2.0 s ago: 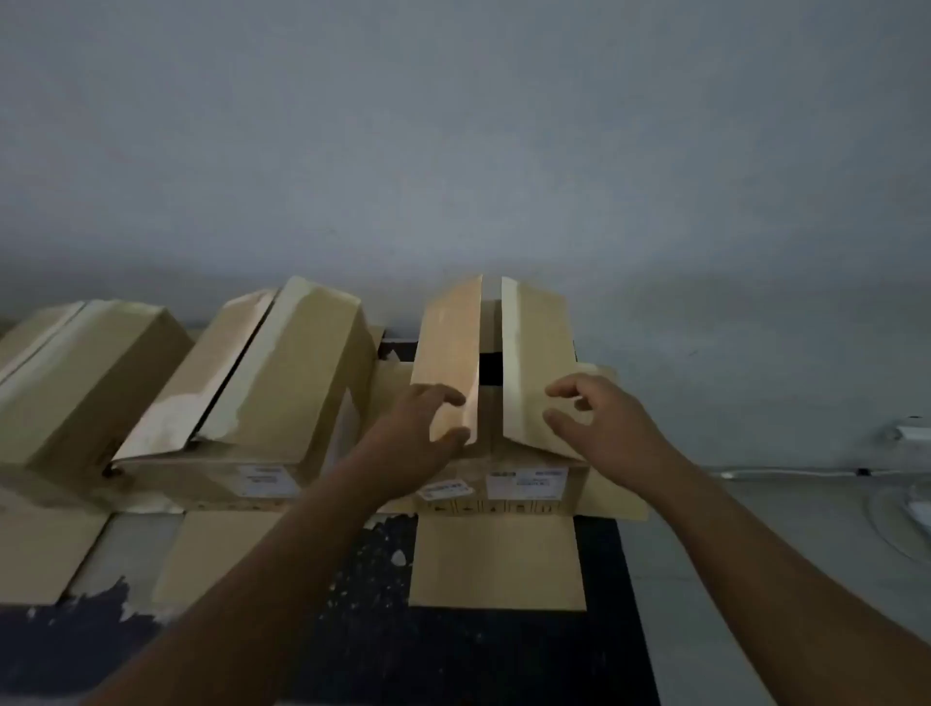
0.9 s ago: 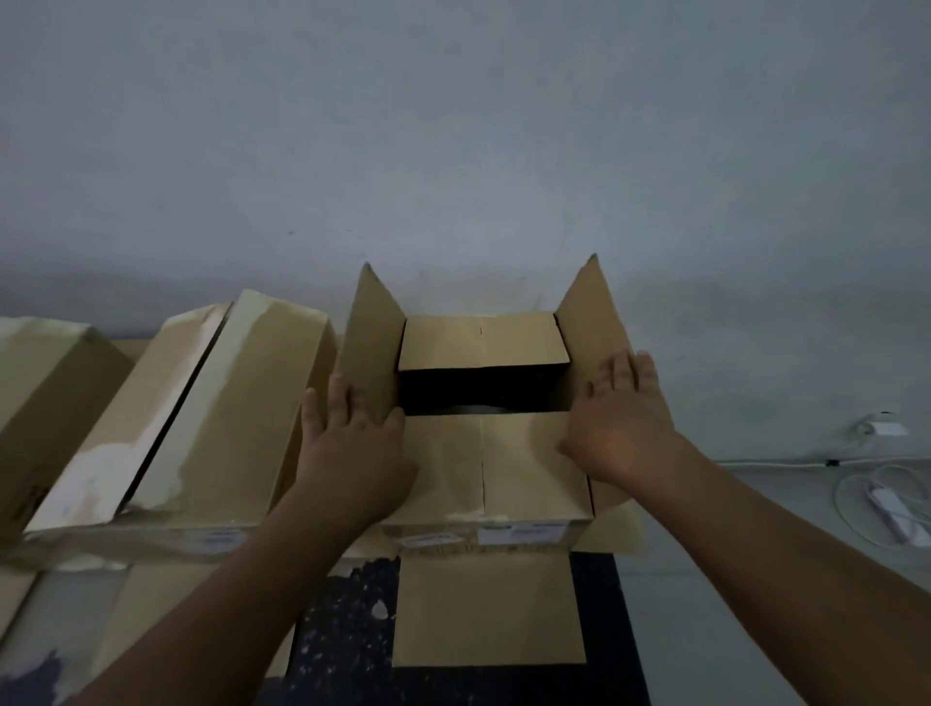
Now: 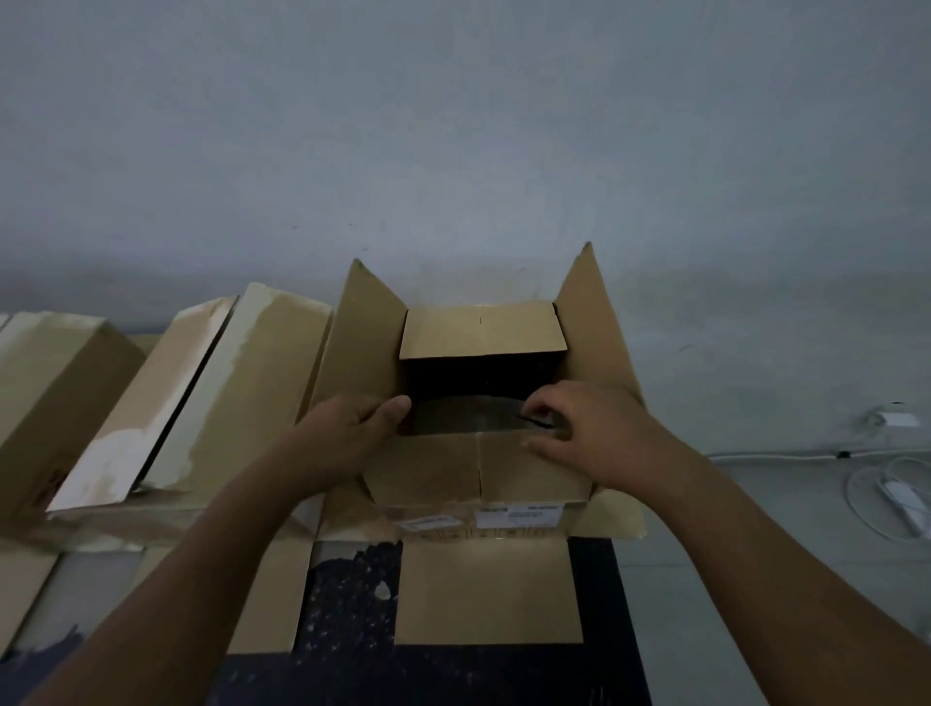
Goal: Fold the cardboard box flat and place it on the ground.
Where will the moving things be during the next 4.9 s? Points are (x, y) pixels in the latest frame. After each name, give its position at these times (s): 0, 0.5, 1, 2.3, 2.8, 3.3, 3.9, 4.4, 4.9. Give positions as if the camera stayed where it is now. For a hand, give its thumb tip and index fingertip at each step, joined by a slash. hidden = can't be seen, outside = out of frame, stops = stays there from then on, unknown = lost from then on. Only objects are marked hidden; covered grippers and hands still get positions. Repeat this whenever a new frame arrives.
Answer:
brown cardboard box with red-bordered hazard mark: (480, 429) (479, 426) (488, 415) (597, 365) (545, 395) (520, 429) (513, 406) (490, 332) (531, 505)
left hand: (415, 396)/(391, 445) (457, 378)/(454, 344) (432, 321)/(453, 305) (440, 225)/(443, 225) (432, 236)/(382, 109) (423, 257)/(435, 256) (481, 220)/(489, 182) (497, 263)/(485, 200) (491, 478)/(478, 439)
right hand: (516, 435)/(513, 399) (472, 477)/(457, 464) (514, 445)/(502, 445) (742, 303)/(721, 240) (643, 380)/(608, 366) (524, 412)/(529, 344) (522, 262)/(508, 267) (614, 219)/(603, 194) (613, 434)/(612, 423)

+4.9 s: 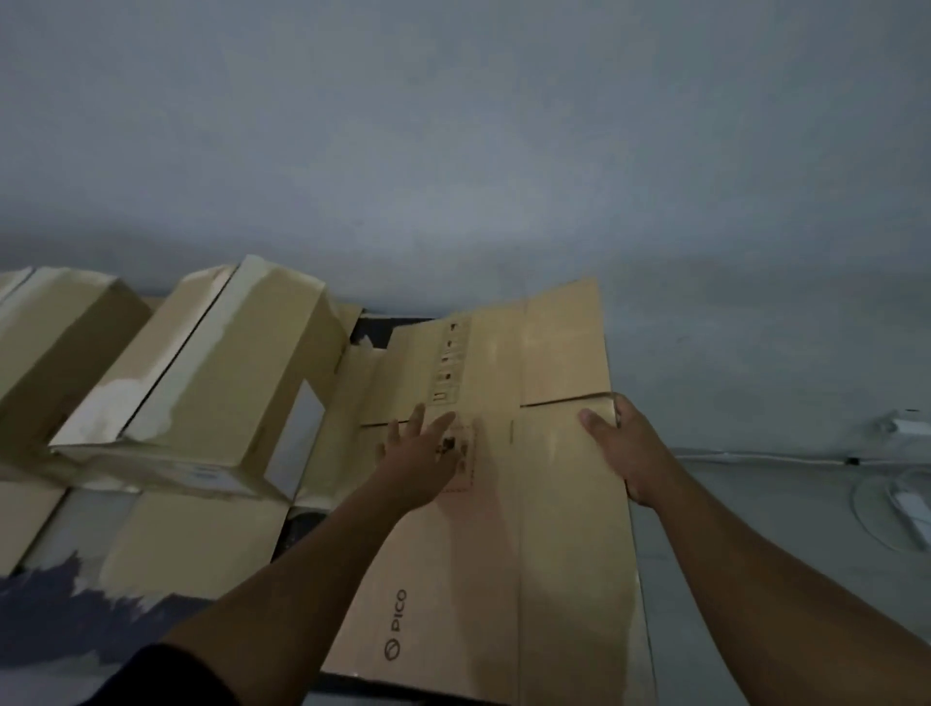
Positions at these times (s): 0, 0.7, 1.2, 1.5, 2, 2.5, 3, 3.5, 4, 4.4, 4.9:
brown cardboard box with red-bordered hazard mark: (495, 473) (473, 497) (465, 493) (450, 466) (331, 420) outside outside outside outside outside outside
left hand: (457, 445)/(451, 408) (412, 502)/(381, 469) (366, 432)/(355, 441) (345, 401)/(337, 416) (83, 410)/(81, 445) outside unknown
right hand: (580, 410)/(582, 400) (502, 510)/(537, 464) (501, 509)/(540, 465) (556, 471)/(597, 451) (538, 400)/(558, 342) outside outside outside outside outside outside

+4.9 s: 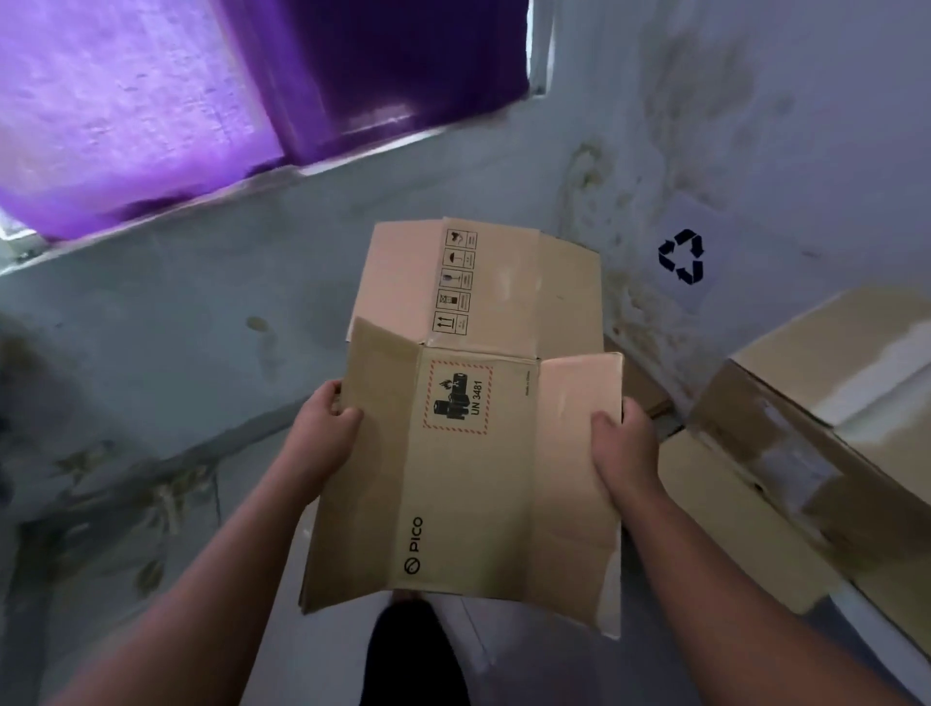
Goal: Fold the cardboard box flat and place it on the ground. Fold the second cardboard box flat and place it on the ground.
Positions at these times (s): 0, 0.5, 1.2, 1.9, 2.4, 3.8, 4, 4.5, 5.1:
brown cardboard box with red-bordered hazard mark: (473, 408) (520, 317) (565, 375) (570, 400) (582, 364) (582, 364) hidden hidden hidden
left hand: (359, 404)/(361, 381) (453, 273)/(460, 267) (529, 342)/(534, 343) (537, 378)/(527, 368) (563, 348)/(566, 344) outside outside unknown
right hand: (602, 413)/(596, 408) (591, 358)/(608, 353) (600, 412)/(599, 413) (596, 441)/(600, 453) (599, 394)/(603, 395) outside outside unknown

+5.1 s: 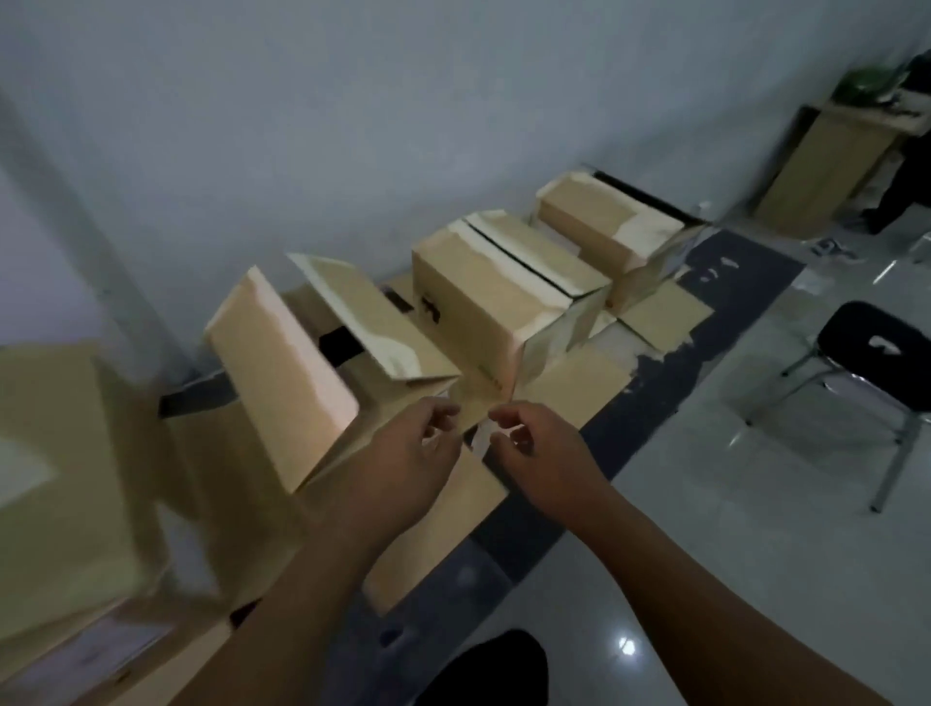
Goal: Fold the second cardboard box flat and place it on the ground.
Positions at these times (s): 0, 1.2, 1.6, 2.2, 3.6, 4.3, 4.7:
brown cardboard box with white label and torn tape marks: (618, 237) (633, 221) (630, 219) (639, 219) (635, 225) (628, 228) (651, 197)
left hand: (459, 424)/(464, 402) (639, 202)/(640, 195) (646, 193)/(639, 183) (652, 187)/(627, 179) (624, 199)/(605, 182) (584, 199)/(577, 185) (596, 127)/(588, 132)
right hand: (490, 429)/(487, 411) (664, 191)/(650, 194) (661, 193)/(651, 193) (691, 187)/(672, 176) (709, 208)/(690, 219) (699, 198)/(692, 206) (724, 163)/(714, 167)

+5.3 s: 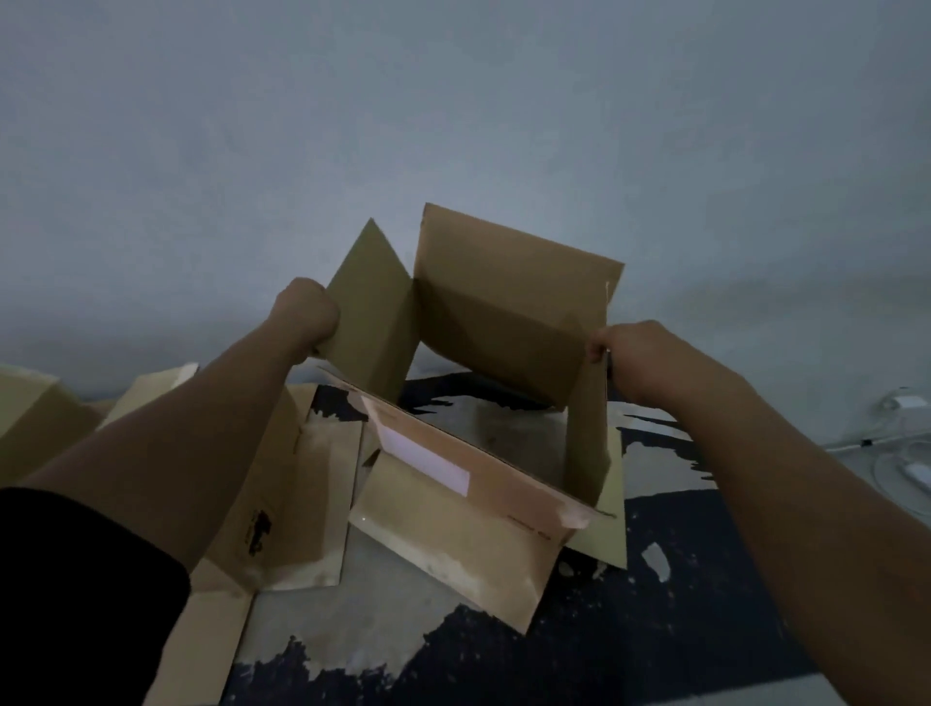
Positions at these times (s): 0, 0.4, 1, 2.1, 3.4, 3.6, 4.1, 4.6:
brown cardboard box with white label and torn tape marks: (473, 415) (502, 449) (498, 457) (495, 452) (525, 524) (521, 530) (514, 528) (498, 506)
left hand: (317, 311)/(328, 321) (357, 328)/(338, 294) (411, 320)/(415, 331) (431, 314)/(444, 275) (501, 558)/(485, 510) (480, 542)/(464, 509) (414, 508)/(393, 516) (385, 482)/(379, 493)
right hand: (619, 375)/(589, 361) (563, 366)/(560, 368) (540, 423)/(506, 367) (482, 334)/(488, 347) (583, 491)/(592, 443) (539, 551)/(542, 505) (542, 546)/(546, 502) (592, 487)/(626, 471)

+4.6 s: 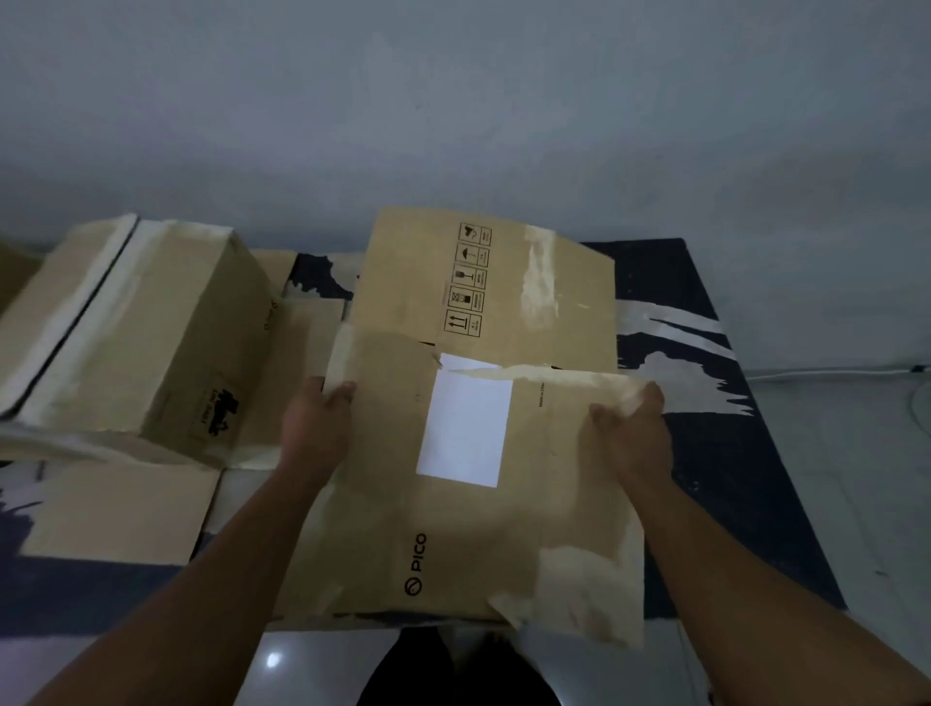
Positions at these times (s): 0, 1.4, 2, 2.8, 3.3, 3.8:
brown cardboard box with white label and torn tape marks: (480, 415) outside outside outside outside outside
right hand: (595, 403)/(640, 389) outside outside outside outside outside

